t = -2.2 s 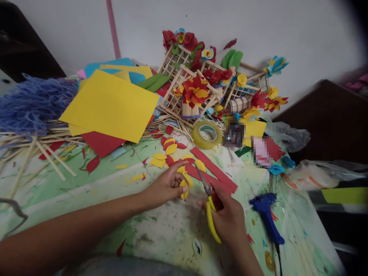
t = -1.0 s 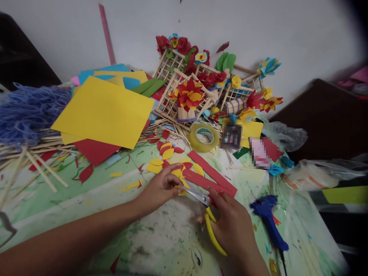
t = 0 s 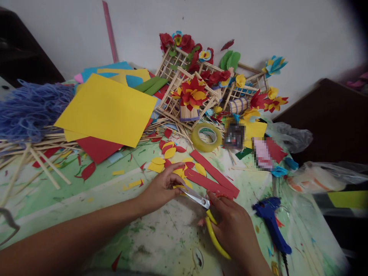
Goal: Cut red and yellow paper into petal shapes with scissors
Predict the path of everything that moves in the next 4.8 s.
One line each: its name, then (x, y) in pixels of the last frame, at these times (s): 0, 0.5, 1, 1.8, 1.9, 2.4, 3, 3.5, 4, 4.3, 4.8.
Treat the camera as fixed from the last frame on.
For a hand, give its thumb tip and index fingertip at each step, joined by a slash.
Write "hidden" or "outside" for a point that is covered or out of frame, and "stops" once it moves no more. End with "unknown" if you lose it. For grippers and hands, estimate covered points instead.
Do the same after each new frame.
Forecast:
scissors with red and yellow handles: (210, 209) (210, 210) (211, 209) (218, 191) (216, 190) (216, 196) (219, 197) stops
small yellow paper piece: (179, 187) (179, 186) (178, 185) (182, 176) (181, 176) (186, 196) (184, 193) (156, 164) (159, 161) (158, 165) (171, 176)
left hand: (184, 190)/(184, 165) (184, 190)/(184, 164) (185, 187)/(180, 161) (184, 184)/(182, 165) (185, 186)/(183, 167) (193, 213)/(194, 187) (183, 196)/(185, 171) (157, 161)/(162, 148) (156, 155)/(161, 148) (158, 153)/(156, 160) (173, 174)/(172, 182)
right hand: (207, 215)/(206, 193) (207, 216)/(207, 195) (206, 214)/(208, 195) (218, 198)/(226, 181) (219, 199)/(227, 180) (218, 205)/(220, 189) (183, 198)/(183, 191) (153, 177)/(161, 172) (162, 168)/(163, 173) (173, 169)/(172, 174) (172, 182)/(171, 184)

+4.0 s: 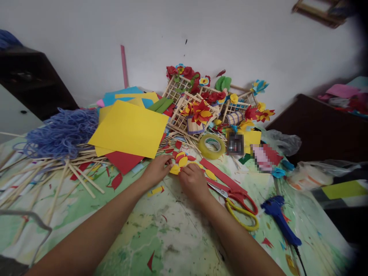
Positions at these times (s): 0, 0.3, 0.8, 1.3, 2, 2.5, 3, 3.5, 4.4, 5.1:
small yellow paper piece: (175, 169) (178, 171) (191, 179) (192, 178) (193, 177) (198, 182) (193, 179) stops
left hand: (173, 164)/(176, 157) (178, 160)/(175, 167) (193, 177)/(192, 185) (193, 177)/(195, 185) (195, 181)/(195, 175) (193, 180)/(194, 183) (193, 181)/(190, 179) (193, 182)/(191, 174) (194, 184)/(194, 186) (193, 182)/(192, 187)
right hand: (179, 174)/(181, 179) (191, 173)/(190, 178) (192, 184)/(191, 186) (194, 182)/(195, 187) (196, 181)/(195, 186) (194, 183)/(196, 185) (196, 182)/(197, 185) (196, 181)/(195, 180) (196, 183)/(195, 182) (196, 182)/(195, 184)

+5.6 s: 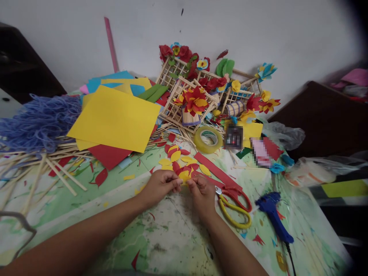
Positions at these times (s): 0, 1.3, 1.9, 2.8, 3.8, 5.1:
scissors with red and yellow handles: (223, 195) (223, 195) (223, 195) (222, 195) (204, 197) (201, 200)
small yellow paper piece: (185, 177) (183, 183) (181, 181) (177, 173) (174, 172) (178, 176)
left hand: (183, 180)/(179, 189) (186, 179)/(182, 182) (186, 184)/(185, 177) (181, 174)/(177, 171) (180, 175)/(176, 165) (183, 182)/(179, 164)
right hand: (188, 179)/(188, 190) (187, 184)/(183, 190) (185, 186)/(181, 188) (231, 206)/(227, 193) (199, 204)/(206, 186) (197, 206)/(200, 182)

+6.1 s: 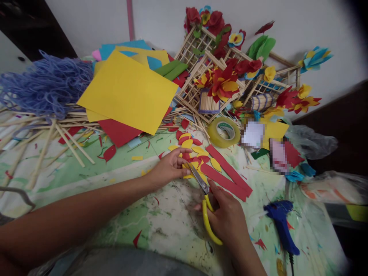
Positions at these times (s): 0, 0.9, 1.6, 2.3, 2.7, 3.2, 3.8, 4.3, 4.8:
scissors with red and yellow handles: (207, 196) (209, 196) (210, 196) (211, 197) (211, 197) (211, 196) (214, 193) (211, 196) (210, 196)

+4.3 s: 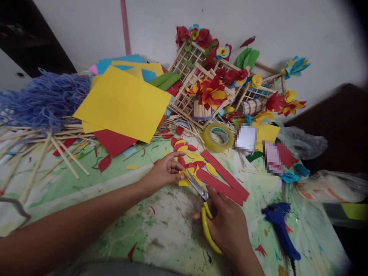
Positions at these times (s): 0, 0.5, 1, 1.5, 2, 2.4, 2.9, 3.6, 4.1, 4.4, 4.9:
right hand: (199, 209)/(207, 186) (197, 210)/(206, 186) (197, 212)/(205, 187) (198, 210)/(205, 188) (200, 211)/(205, 189) (202, 210)/(207, 189) (207, 204)/(212, 186) (203, 207)/(206, 187) (202, 208)/(206, 187) (202, 206)/(206, 187) (200, 208)/(206, 187)

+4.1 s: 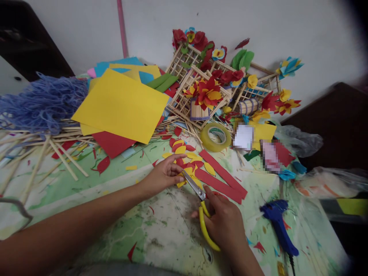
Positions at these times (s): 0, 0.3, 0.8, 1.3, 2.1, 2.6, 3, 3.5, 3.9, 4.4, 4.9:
small yellow paper piece: (181, 174) (181, 174) (182, 174) (181, 177) (185, 191) (182, 176) stops
left hand: (187, 179)/(186, 157) (187, 179)/(185, 156) (188, 177)/(185, 157) (186, 181)/(186, 157) (188, 199)/(196, 169) (188, 183)/(186, 159) (188, 183)/(187, 159) (187, 186)/(188, 159) (188, 184)/(188, 159) (187, 181)/(186, 158) (188, 179)/(186, 156)
right hand: (200, 207)/(204, 186) (201, 205)/(204, 186) (198, 207)/(204, 187) (205, 203)/(209, 185) (194, 202)/(194, 185) (204, 207)/(207, 186) (202, 206)/(207, 186) (201, 208)/(205, 187) (202, 207)/(205, 187) stops

